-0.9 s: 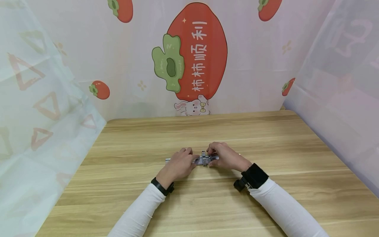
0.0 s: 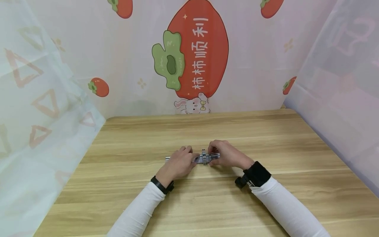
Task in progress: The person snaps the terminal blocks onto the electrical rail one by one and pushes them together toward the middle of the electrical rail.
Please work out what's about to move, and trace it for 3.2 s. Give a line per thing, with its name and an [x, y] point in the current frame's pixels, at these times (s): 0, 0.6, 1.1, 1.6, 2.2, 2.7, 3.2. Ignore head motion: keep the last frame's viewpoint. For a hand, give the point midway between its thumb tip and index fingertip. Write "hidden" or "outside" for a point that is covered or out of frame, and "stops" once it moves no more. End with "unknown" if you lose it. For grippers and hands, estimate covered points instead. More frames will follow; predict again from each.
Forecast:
right hand: [207, 160] [205, 159] [204, 160] [204, 160] [206, 155] [218, 143] [227, 133]

